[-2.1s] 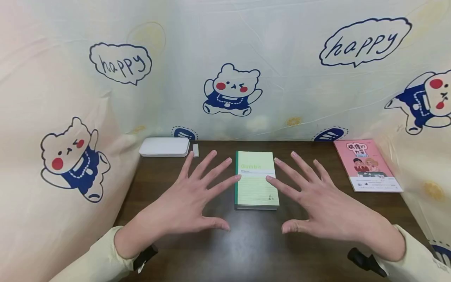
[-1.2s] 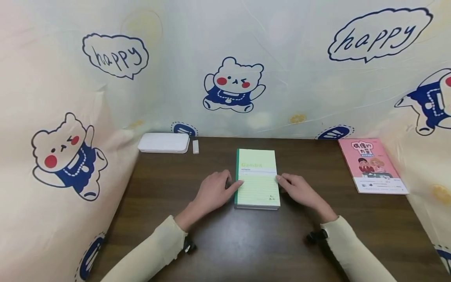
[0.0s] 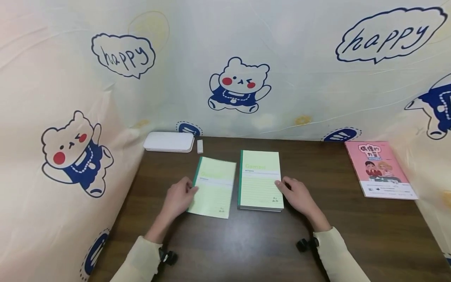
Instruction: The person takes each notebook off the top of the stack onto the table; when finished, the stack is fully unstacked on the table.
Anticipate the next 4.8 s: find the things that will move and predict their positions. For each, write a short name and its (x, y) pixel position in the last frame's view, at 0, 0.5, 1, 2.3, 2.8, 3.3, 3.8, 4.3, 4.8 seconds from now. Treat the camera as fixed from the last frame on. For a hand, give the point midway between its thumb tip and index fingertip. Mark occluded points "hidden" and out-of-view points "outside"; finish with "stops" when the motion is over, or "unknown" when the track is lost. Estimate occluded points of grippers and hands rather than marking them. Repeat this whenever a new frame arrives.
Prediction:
green Gambit notebook: (213, 186) (171, 182) (166, 177) stops
green Gambit notebook: (261, 179) (261, 179) (261, 179) (259, 179) (242, 180) (212, 184) (207, 178) stops
left hand: (188, 187) (145, 187) (139, 183) (233, 185) (215, 182) (188, 187) (181, 181) (210, 182) (236, 178)
right hand: (274, 187) (274, 187) (275, 188) (274, 184) (272, 180) stops

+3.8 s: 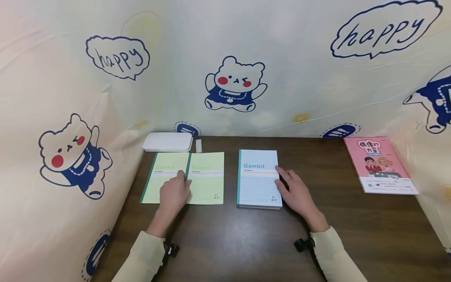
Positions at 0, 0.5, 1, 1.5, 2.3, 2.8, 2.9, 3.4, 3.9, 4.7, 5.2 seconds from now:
blue Gambit notebook: (259, 177) (259, 177) (262, 177) (281, 173) (301, 180) (297, 181) stops
beige Gambit notebook: hidden hidden hidden (257, 177) (257, 177) (257, 177) (257, 177) (264, 175) (297, 171) (344, 179) (341, 181)
left hand: (180, 181) (208, 182) (234, 177) stops
right hand: (270, 174) (271, 174) (270, 176) (291, 170) (307, 176) (301, 172) (287, 173) (269, 178) (307, 172) (360, 179) (351, 186)

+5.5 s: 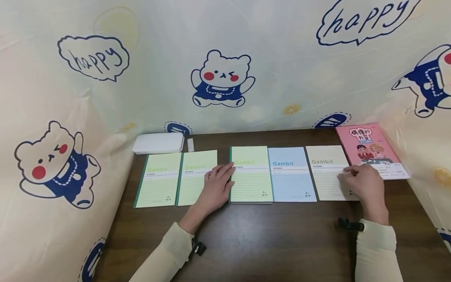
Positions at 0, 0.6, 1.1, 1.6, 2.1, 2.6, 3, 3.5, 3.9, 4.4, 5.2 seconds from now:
green Gambit notebook: (251, 173) (251, 173) (248, 176) (234, 187) (198, 220) (161, 247) (149, 244) stops
left hand: (227, 175) (227, 177) (224, 179) (209, 185) (171, 216) (131, 246) (118, 245) (126, 234) (190, 186) (226, 168) (222, 170)
right hand: (335, 174) (263, 172) stops

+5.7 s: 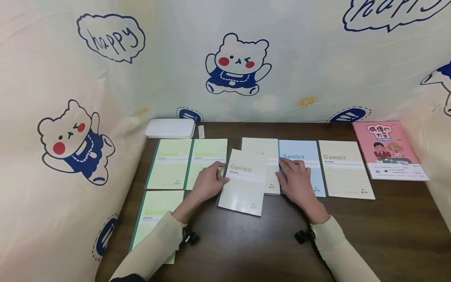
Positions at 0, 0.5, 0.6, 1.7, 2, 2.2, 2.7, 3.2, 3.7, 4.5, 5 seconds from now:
beige Gambit notebook: (244, 182) (243, 185) (242, 186) (208, 227) stops
beige Gambit notebook: (265, 161) (265, 161) (265, 161) (265, 161) (265, 161) (265, 161) (265, 161) (265, 161) (260, 166) (265, 235) (256, 229)
left hand: (221, 172) (217, 180) (217, 181) (182, 227) (180, 226) (179, 225) (198, 193) (234, 158) stops
right hand: (272, 167) (272, 167) (272, 167) (273, 167) (272, 168) (272, 168) (272, 167) (270, 169) (273, 171) (275, 230) (265, 228)

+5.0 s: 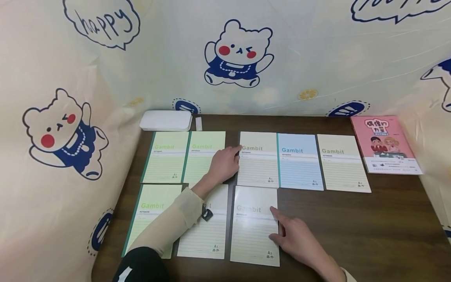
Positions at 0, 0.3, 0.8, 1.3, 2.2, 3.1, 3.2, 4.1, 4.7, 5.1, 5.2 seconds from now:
beige Gambit notebook: (258, 159) (258, 159) (258, 159) (262, 157) (303, 207) (305, 228) stops
left hand: (234, 152) (234, 152) (233, 161) (236, 162) (238, 163) (235, 162) (234, 161) (233, 162) (229, 151) stops
right hand: (264, 223) (275, 191) (266, 169) (270, 166) (314, 211) (309, 211) (301, 201) (264, 177) (265, 177) (267, 174) (268, 173)

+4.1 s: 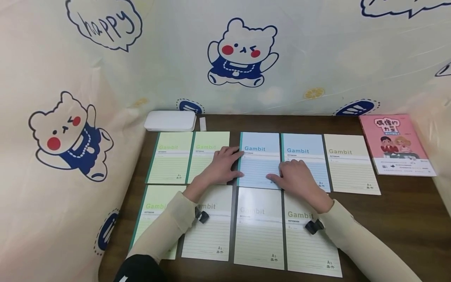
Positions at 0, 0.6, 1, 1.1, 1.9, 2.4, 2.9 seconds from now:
blue Gambit notebook: (260, 160) (260, 160) (260, 159) (261, 159) (300, 185) (349, 221) (371, 239)
left hand: (237, 162) (233, 151) (234, 151) (234, 151) (236, 157) (240, 164) (241, 165)
right hand: (269, 178) (270, 178) (272, 175) (273, 175) (315, 186) (365, 225) (389, 251)

